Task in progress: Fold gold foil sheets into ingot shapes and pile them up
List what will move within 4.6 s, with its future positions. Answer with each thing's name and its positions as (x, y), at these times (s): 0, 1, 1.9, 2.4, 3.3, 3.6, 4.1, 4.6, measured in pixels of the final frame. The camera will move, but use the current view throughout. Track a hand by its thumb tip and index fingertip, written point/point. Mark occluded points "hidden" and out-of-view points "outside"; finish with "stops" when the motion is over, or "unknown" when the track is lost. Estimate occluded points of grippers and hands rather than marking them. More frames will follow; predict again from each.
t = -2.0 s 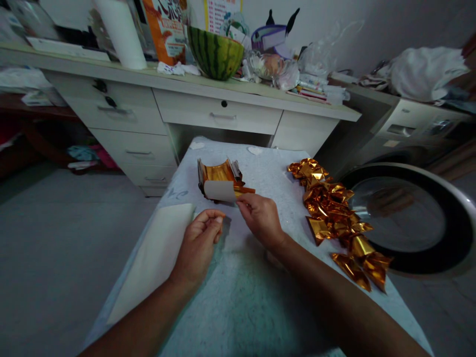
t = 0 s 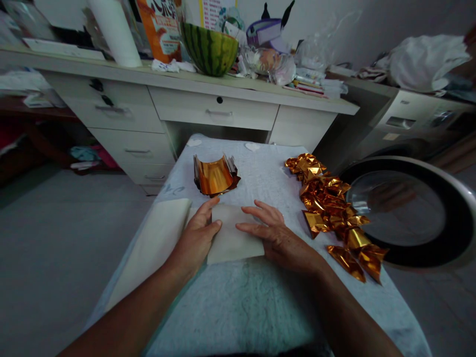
gold foil sheet with white backing: (235, 234) (241, 235) (245, 235) (249, 234) (248, 234) stops
left hand: (225, 221)/(219, 199) (229, 224)/(230, 210) (234, 227)/(230, 208) (235, 226)/(233, 226) (234, 225)/(233, 227) (234, 225)/(233, 227) (232, 225)/(230, 229) (231, 229)/(231, 234)
right hand: (262, 246)/(236, 229) (254, 231)/(255, 235) (254, 225)/(258, 226) (258, 223)/(263, 225) (258, 223)/(262, 226) (258, 223)/(263, 226) (258, 225)/(262, 227) (258, 228)/(260, 221)

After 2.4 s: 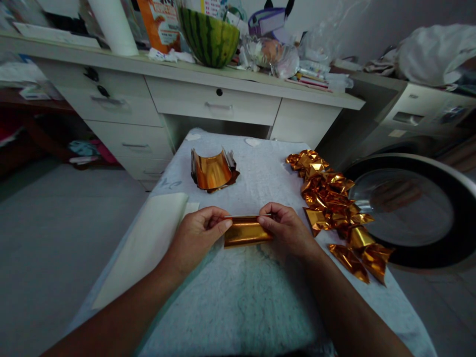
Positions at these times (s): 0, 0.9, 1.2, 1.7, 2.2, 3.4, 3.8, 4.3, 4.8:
gold foil sheet with white backing: (247, 230) (246, 231) (247, 231) (245, 231) (246, 235) (243, 235) (240, 236) stops
left hand: (233, 221)/(231, 222) (232, 221)/(231, 223) (231, 221)/(231, 223) (230, 220)/(227, 225) (228, 225)/(229, 231) (226, 230)/(235, 238) (236, 238)/(235, 235) (228, 247)/(236, 233) (226, 250)/(237, 234)
right hand: (257, 219)/(262, 222) (257, 219)/(261, 223) (257, 219)/(262, 223) (257, 221)/(261, 224) (257, 225)/(259, 218) (259, 226)/(252, 237) (247, 235)/(251, 231) (242, 242)/(250, 231) (231, 249)/(250, 230)

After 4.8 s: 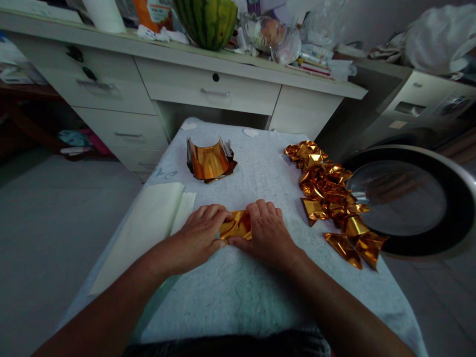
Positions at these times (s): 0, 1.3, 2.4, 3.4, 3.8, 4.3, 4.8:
left hand: (223, 239)/(234, 223) (229, 238)/(243, 237) (216, 260)/(235, 243) (236, 249)/(236, 242) (238, 243)/(240, 237) (230, 233)/(231, 240) (227, 228)/(223, 236)
right hand: (228, 238)/(247, 220) (246, 235)/(253, 212) (251, 235)/(246, 235) (269, 234)/(270, 229) (255, 240)/(251, 231) (255, 228)/(257, 235) (255, 225)/(259, 233)

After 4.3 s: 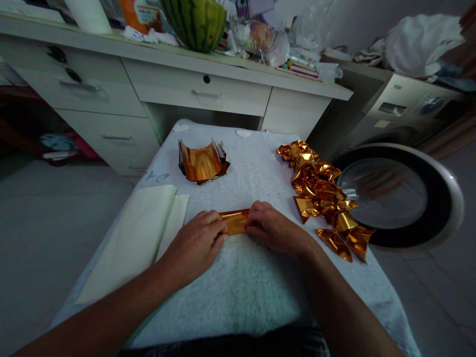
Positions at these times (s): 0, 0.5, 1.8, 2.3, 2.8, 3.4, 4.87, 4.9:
gold foil sheet with white backing: (236, 222) (234, 221) (234, 221) (234, 221) (236, 222) (233, 221) (226, 222) (226, 223)
left hand: (224, 233)/(226, 240) (221, 229)/(217, 237) (218, 226)/(214, 233) (218, 226)/(214, 234) (217, 228)/(219, 231) (218, 228)/(221, 232) (214, 230)/(218, 232) (213, 231)/(218, 232)
right hand: (249, 228)/(251, 234) (249, 224)/(253, 232) (248, 223)/(254, 229) (248, 222)/(254, 229) (252, 223)/(253, 221) (249, 224)/(248, 229) (224, 230)/(230, 222) (225, 230)/(230, 222)

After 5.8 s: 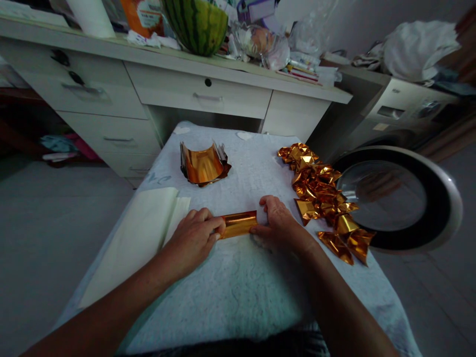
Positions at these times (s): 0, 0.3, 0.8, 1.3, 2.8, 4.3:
gold foil sheet with white backing: (236, 224) (236, 224) (235, 226) (237, 218) (234, 213) (231, 213)
left hand: (217, 234)/(220, 238) (216, 233)/(220, 238) (219, 231)/(225, 214) (219, 225)/(221, 225) (214, 215)/(212, 214) (222, 210)/(221, 201)
right hand: (255, 228)/(258, 206) (268, 225)/(265, 208) (253, 227)/(253, 222) (254, 216)/(253, 213) (250, 209)/(251, 207) (251, 207)/(255, 213)

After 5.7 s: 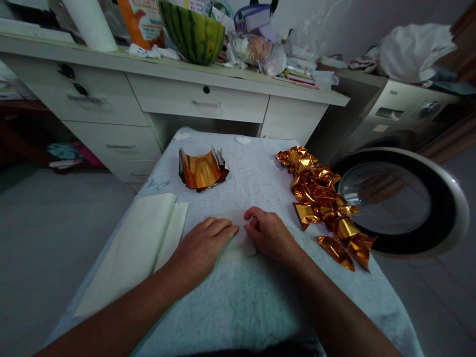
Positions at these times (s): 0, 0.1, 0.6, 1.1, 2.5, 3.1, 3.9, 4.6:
left hand: (223, 239)/(241, 233) (224, 240)/(242, 232) (225, 243)/(240, 235) (235, 246)/(237, 233) (222, 234)/(233, 220) (222, 231)/(226, 202) (225, 230)/(224, 228) (226, 235)/(229, 230)
right hand: (250, 228)/(244, 224) (254, 229)/(247, 225) (259, 247)/(249, 246) (248, 229)/(251, 232) (248, 230)/(249, 228) (245, 231)/(246, 217) (243, 230)/(244, 228) (245, 231)/(246, 230)

